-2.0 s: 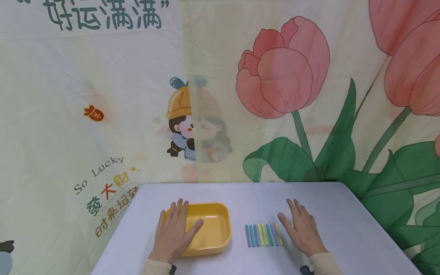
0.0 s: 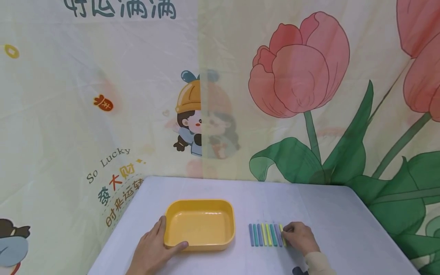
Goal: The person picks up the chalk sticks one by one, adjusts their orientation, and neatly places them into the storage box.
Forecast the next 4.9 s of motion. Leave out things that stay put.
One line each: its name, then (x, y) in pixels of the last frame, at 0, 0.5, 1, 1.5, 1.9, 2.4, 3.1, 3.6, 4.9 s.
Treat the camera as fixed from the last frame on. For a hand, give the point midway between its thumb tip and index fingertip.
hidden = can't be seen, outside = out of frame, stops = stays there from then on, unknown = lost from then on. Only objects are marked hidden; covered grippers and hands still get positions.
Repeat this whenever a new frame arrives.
yellow chalk stick: (283, 234) (282, 234) (282, 233) (276, 228) (264, 218) (239, 214) (206, 218) (196, 214) (182, 227)
right hand: (283, 235) (282, 236) (282, 235) (276, 228) (265, 218) (238, 212) (205, 217) (194, 214) (180, 226)

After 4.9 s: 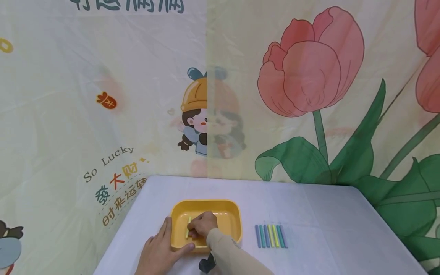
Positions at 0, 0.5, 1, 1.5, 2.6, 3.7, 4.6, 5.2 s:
right hand: (186, 227) (187, 228) (194, 229) (204, 227) (229, 221) (283, 228) stops

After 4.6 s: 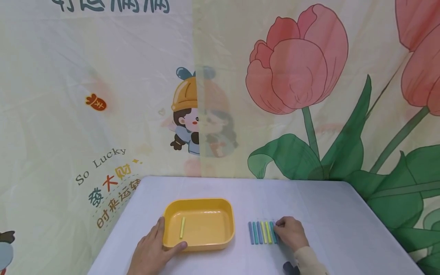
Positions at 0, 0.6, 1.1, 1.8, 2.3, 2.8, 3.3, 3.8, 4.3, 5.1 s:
purple chalk stick: (276, 233) (275, 232) (275, 231) (275, 230) (271, 225) (265, 222) (252, 219) (237, 215) (222, 213) (205, 215)
right hand: (275, 230) (275, 228) (274, 227) (274, 228) (271, 222) (265, 218) (252, 215) (236, 209) (220, 207) (203, 210)

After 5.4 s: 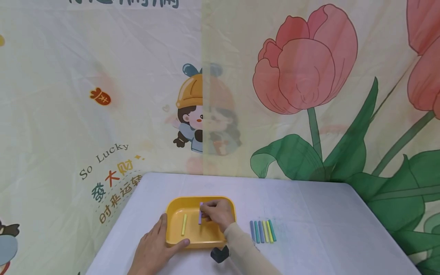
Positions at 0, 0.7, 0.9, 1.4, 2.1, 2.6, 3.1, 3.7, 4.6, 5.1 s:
purple chalk stick: (201, 213) (192, 220) (192, 222) stops
right hand: (199, 208) (190, 216) (190, 217) (189, 218) (193, 218) (200, 219) (209, 217) (229, 212) (268, 214) (273, 228)

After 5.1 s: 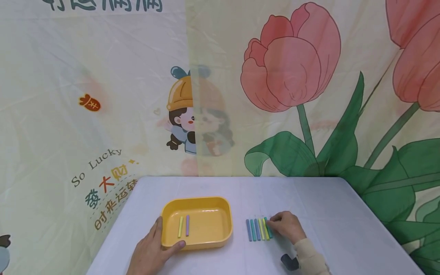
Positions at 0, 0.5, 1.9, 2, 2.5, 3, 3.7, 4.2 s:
teal chalk stick: (269, 228) (269, 227) (268, 226) (268, 225) (263, 219) (250, 215) (228, 213) (214, 210)
right hand: (268, 225) (268, 228) (268, 226) (268, 225) (263, 220) (251, 215) (227, 212) (212, 208)

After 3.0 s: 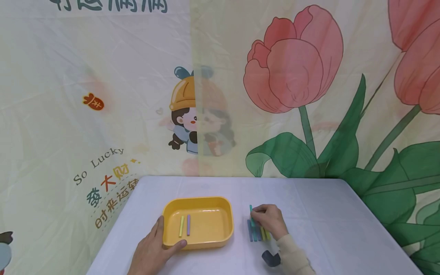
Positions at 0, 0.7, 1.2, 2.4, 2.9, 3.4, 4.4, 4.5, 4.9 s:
teal chalk stick: (252, 215) (229, 213) (216, 209) (194, 221) (191, 223) stops
right hand: (253, 216) (229, 211) (214, 208) (191, 221) (187, 223) (186, 224) (190, 221) (192, 222) (197, 219)

